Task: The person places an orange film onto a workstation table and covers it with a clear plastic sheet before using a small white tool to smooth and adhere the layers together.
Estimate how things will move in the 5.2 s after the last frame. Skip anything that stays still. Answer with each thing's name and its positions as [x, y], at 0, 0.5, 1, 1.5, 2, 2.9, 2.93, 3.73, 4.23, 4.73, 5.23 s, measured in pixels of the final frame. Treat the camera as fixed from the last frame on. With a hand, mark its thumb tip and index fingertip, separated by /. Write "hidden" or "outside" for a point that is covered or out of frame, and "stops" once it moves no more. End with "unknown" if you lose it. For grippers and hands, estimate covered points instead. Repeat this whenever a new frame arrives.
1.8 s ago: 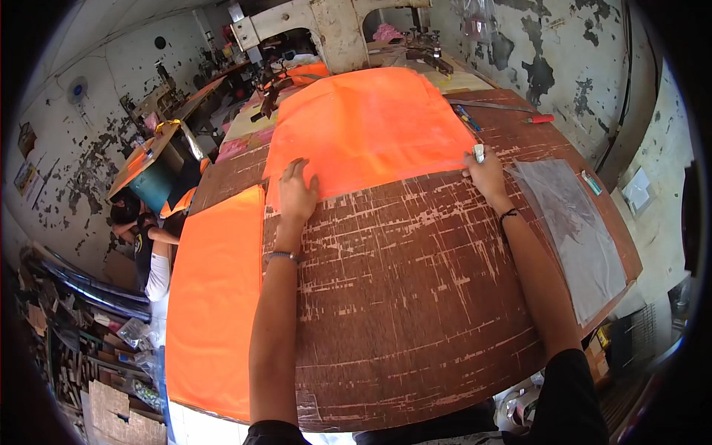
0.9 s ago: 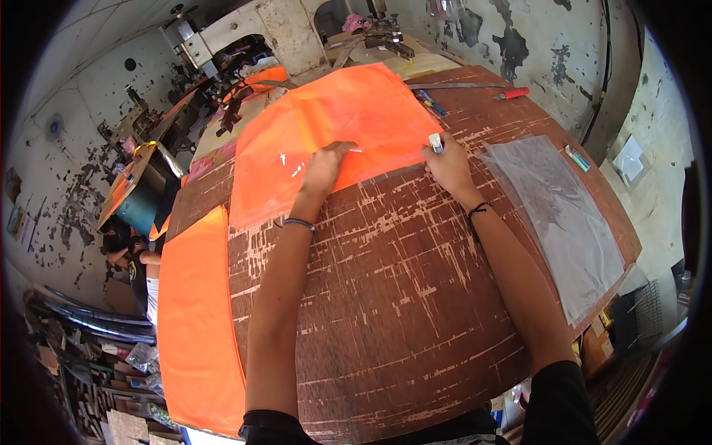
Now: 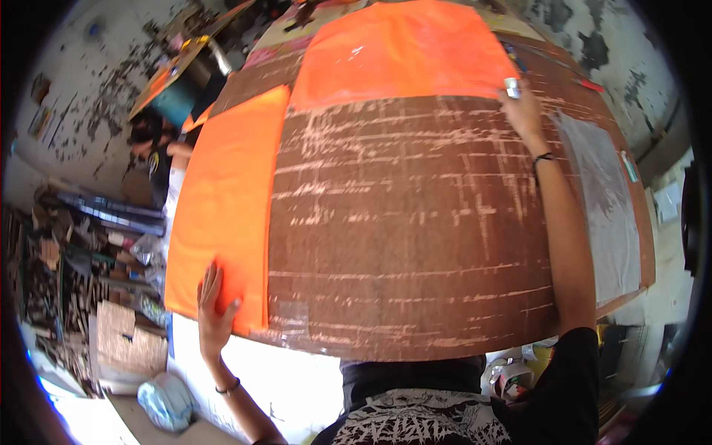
small white and metal stapler: [513, 88] [518, 89] [519, 90] [516, 92] [502, 95] [493, 96] [493, 94] [491, 93] [553, 79] [547, 259] [585, 160]
orange film sheet: [226, 206] [229, 219] [229, 213] [230, 214] [229, 214] [219, 212] [214, 212] [394, 244] [408, 245] [403, 245] [440, 245]
left hand: [239, 296]/[220, 266] [255, 320]/[244, 288] [220, 292]/[218, 286] [212, 273]/[219, 283] [221, 285]/[218, 286] [144, 261]/[148, 260] [140, 266]/[144, 264] [361, 396]/[380, 346] [385, 350]/[388, 315] [418, 332]/[400, 299] [407, 355]/[403, 313]
right hand: [500, 88]/[507, 84] [502, 88]/[509, 82] [504, 89]/[512, 82] [502, 89]/[510, 85] [493, 94]/[502, 85] [491, 98]/[499, 87] [490, 97]/[498, 87] [488, 95]/[498, 88] [542, 84]/[547, 91] [536, 264]/[552, 249] [570, 162]/[578, 157]

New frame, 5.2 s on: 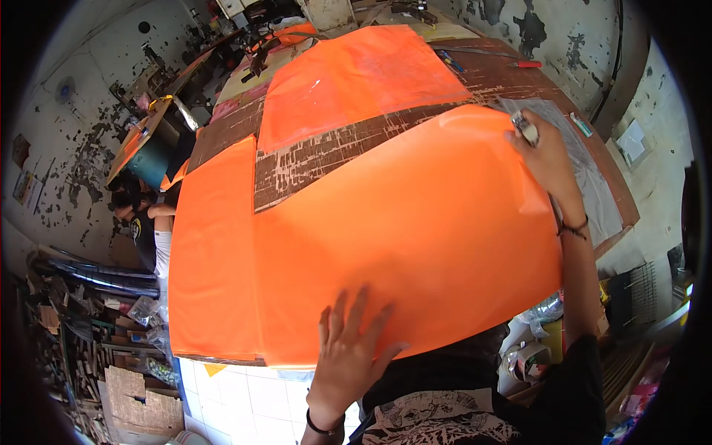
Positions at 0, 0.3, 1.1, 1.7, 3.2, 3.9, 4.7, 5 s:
small white and metal stapler: [525, 129] [510, 126] [512, 122] [605, 97] [614, 197] [596, 30] hidden [647, 233]
orange film sheet: [412, 239] [412, 246] [412, 221] [405, 226] stops
clear plastic sheet: [587, 178] [587, 178] [587, 178] [587, 178] [557, 165] [560, 113] [590, 88] [529, 240]
left hand: [405, 343]/[391, 305] [391, 316]/[370, 274] [369, 289]/[344, 255] [333, 317]/[304, 286] [258, 337]/[255, 323] [363, 333]/[350, 304] [441, 334]/[439, 295] [479, 366]/[504, 301]
right hand: [511, 135]/[518, 129] [501, 127]/[507, 122] [501, 130]/[506, 123] [573, 88]/[580, 101] [592, 195]/[607, 199] [603, 33]/[592, 7] unknown

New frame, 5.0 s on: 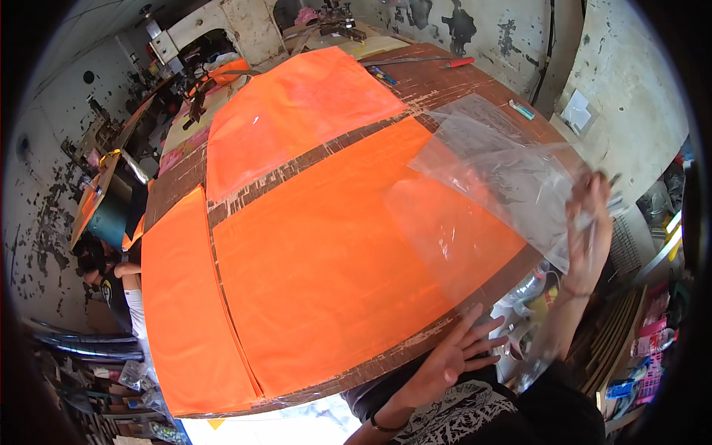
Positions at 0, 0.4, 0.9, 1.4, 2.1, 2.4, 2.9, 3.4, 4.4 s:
small white and metal stapler: [606, 198] [569, 267] [577, 219] [566, 210] [534, 310] [514, 329] [559, 267] [551, 250] [549, 250]
clear plastic sheet: [484, 239] [425, 271] [408, 273] [401, 270] [396, 257] [396, 263] [420, 248] [444, 230] [445, 226]
clear plastic sheet: [498, 172] [498, 172] [500, 161] [512, 158] [517, 153] stops
left hand: [463, 368]/[475, 300] [399, 360]/[423, 348] [389, 365]/[401, 345] [379, 360]/[385, 336] [396, 352]/[379, 322] [402, 373]/[384, 341] [384, 347]/[379, 293] [422, 239]/[403, 182] [425, 132]/[400, 114]
right hand: [595, 180]/[600, 195] [551, 272]/[563, 256] [575, 217]/[575, 205] [561, 207]/[557, 187] [518, 319]/[519, 317] [489, 345]/[510, 332] [530, 258]/[545, 268] [527, 246]/[541, 255] [528, 243]/[539, 257]

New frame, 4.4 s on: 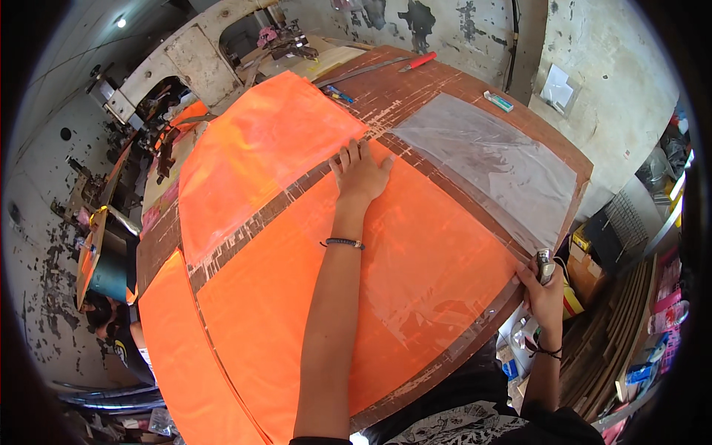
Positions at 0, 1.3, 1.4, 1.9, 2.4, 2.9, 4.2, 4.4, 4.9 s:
small white and metal stapler: [545, 266] [545, 187] [481, 147] [414, 150] [415, 148] [416, 146] [422, 142] [421, 143] [456, 169]
clear plastic sheet: [428, 254] [414, 252] [418, 248] [411, 249] [413, 244] [417, 242] [421, 246] [420, 247] [420, 252]
left hand: [391, 153]/[361, 137] [366, 143]/[361, 143] [364, 141]/[359, 142] [359, 134]/[360, 140] [365, 130]/[344, 145] [359, 127]/[360, 135] [361, 125]/[360, 131] [360, 125]/[359, 140] [354, 124]/[358, 129]
right hand: [521, 262]/[534, 275] [515, 178]/[529, 188] [454, 156]/[470, 150] [397, 169]/[408, 158] [398, 169]/[409, 157] [400, 165]/[411, 156] [402, 159]/[412, 155] [402, 160]/[412, 156] [446, 196]/[456, 183]

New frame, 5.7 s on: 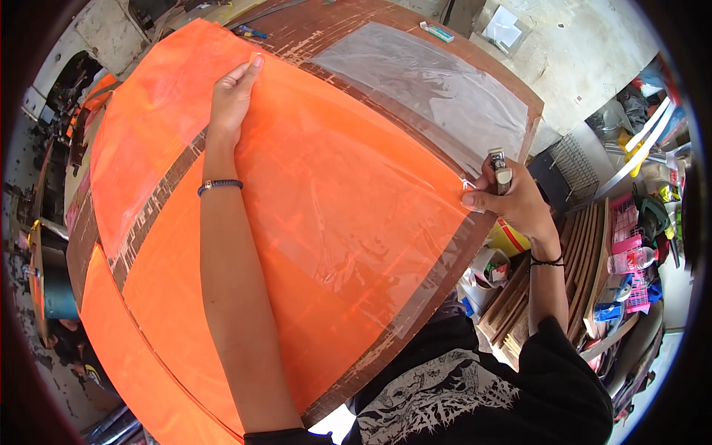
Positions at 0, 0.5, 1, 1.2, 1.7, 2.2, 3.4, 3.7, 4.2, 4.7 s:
small white and metal stapler: [501, 170] [498, 176] [512, 168] [492, 82] [351, 54] [349, 49] [357, 72] stops
clear plastic sheet: [354, 200] [355, 194] stops
left hand: [260, 56]/[267, 62] [267, 45]/[271, 54] [267, 42]/[267, 63] [269, 47]/[269, 69] [277, 59]/[279, 73] [277, 59]/[280, 70] [275, 44]/[266, 70] [275, 54]/[275, 77] [274, 56]/[275, 76] [273, 54]/[279, 65]
right hand: [467, 195]/[489, 182] [468, 197]/[484, 183] [479, 170]/[485, 164] [450, 81]/[451, 71] [325, 71]/[343, 66] [341, 52]/[349, 41] [336, 102]/[350, 86] [337, 103]/[353, 89] [336, 100]/[354, 89] [336, 97]/[347, 84]

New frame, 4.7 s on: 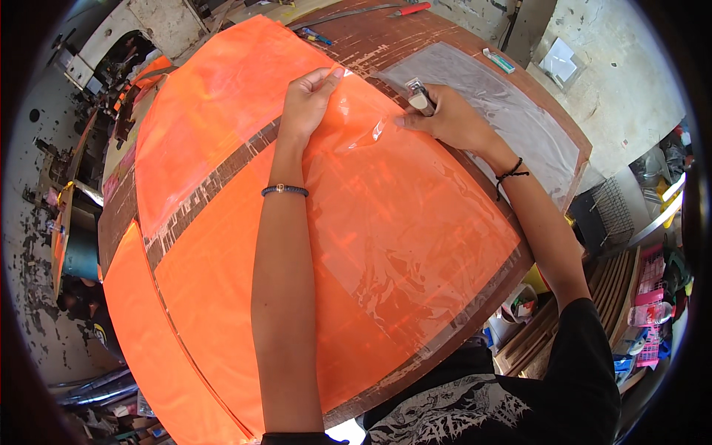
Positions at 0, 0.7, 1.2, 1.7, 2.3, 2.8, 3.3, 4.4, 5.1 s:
small white and metal stapler: [421, 98] [470, 139] [539, 214] [538, 219] [551, 236] [554, 277] [550, 278] [554, 271] [541, 278]
orange film sheet: [325, 245] [328, 246] [332, 245] [333, 252] [338, 252] [350, 277] [349, 283] [352, 290] [354, 285]
clear plastic sheet: [406, 211] [411, 221] [409, 223] [407, 228] [416, 236] [425, 257] [419, 257] [419, 262] [409, 256]
left hand: [341, 66]/[345, 78] [333, 67]/[340, 71] [330, 65]/[338, 70] [331, 67]/[338, 74] [342, 66]/[345, 70] [392, 90]/[381, 88] [304, 144]/[293, 142] [280, 162]/[267, 166] [270, 162]/[264, 178]
right hand: [400, 119]/[411, 107] [452, 168]/[470, 148] [510, 234]/[529, 225] [509, 237]/[526, 227] [515, 254]/[540, 247] [522, 292]/[547, 286] [517, 291]/[540, 286] [522, 284]/[543, 278] [513, 292]/[530, 284]

